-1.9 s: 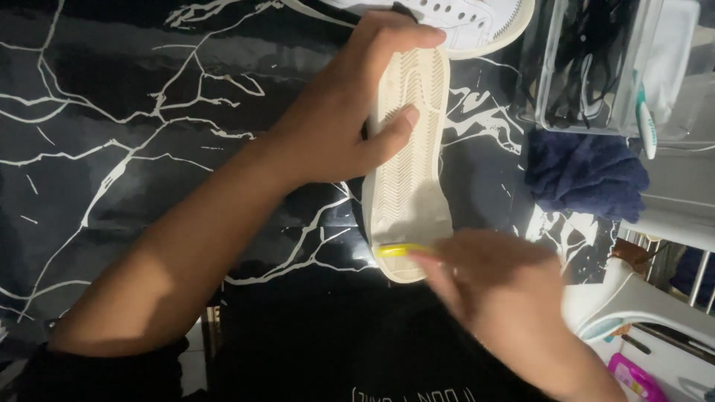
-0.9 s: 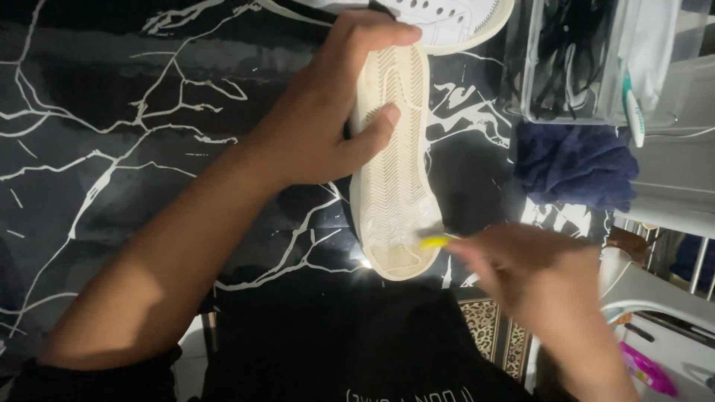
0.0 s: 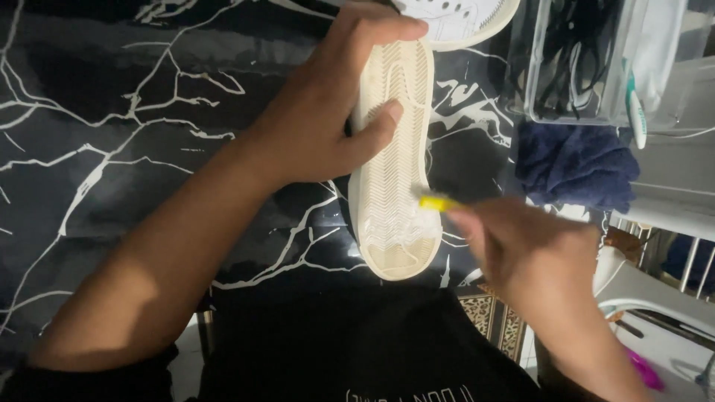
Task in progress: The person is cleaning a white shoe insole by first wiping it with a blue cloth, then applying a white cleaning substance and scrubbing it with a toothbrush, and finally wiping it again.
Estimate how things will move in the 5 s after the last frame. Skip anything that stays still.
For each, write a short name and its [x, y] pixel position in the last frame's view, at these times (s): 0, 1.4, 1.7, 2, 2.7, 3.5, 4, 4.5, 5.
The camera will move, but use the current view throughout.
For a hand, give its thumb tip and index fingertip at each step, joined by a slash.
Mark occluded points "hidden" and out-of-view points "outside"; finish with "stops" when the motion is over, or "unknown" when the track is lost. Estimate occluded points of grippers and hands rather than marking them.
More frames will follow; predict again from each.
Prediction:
yellow toothbrush: [445, 205] [464, 232] [464, 226] [440, 222] [451, 244] [408, 216] [434, 226] [423, 233] [387, 256]
right hand: [456, 219]/[461, 219] [471, 236]/[491, 240] [473, 231]/[491, 231] [442, 237]/[488, 261] [465, 249]/[494, 259] [435, 225]/[434, 214] [460, 232]/[516, 272] [442, 241]/[449, 248] [401, 258]/[426, 274]

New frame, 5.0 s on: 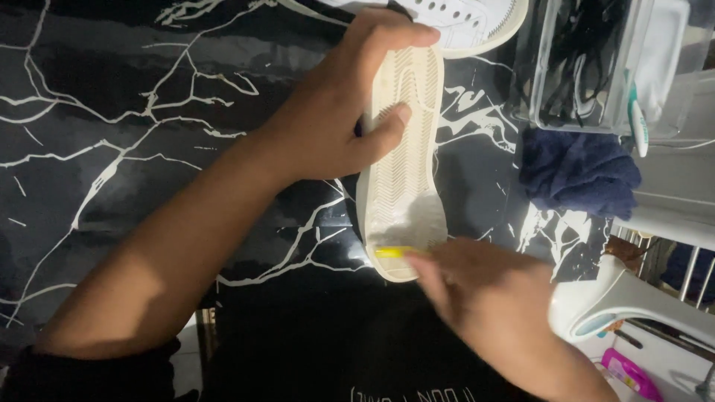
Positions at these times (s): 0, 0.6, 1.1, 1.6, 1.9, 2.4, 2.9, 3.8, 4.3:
yellow toothbrush: [401, 252] [464, 252] [445, 234] [474, 225] [452, 218] outside [675, 116] stops
dark blue cloth: [580, 173] [580, 173] [580, 173] [580, 173] [580, 173] [580, 173] [580, 173] [470, 209] [441, 256]
right hand: [411, 257]/[435, 274] [470, 263]/[488, 268] [450, 242]/[476, 248] [484, 240]/[535, 286] [455, 228]/[490, 248] outside unknown

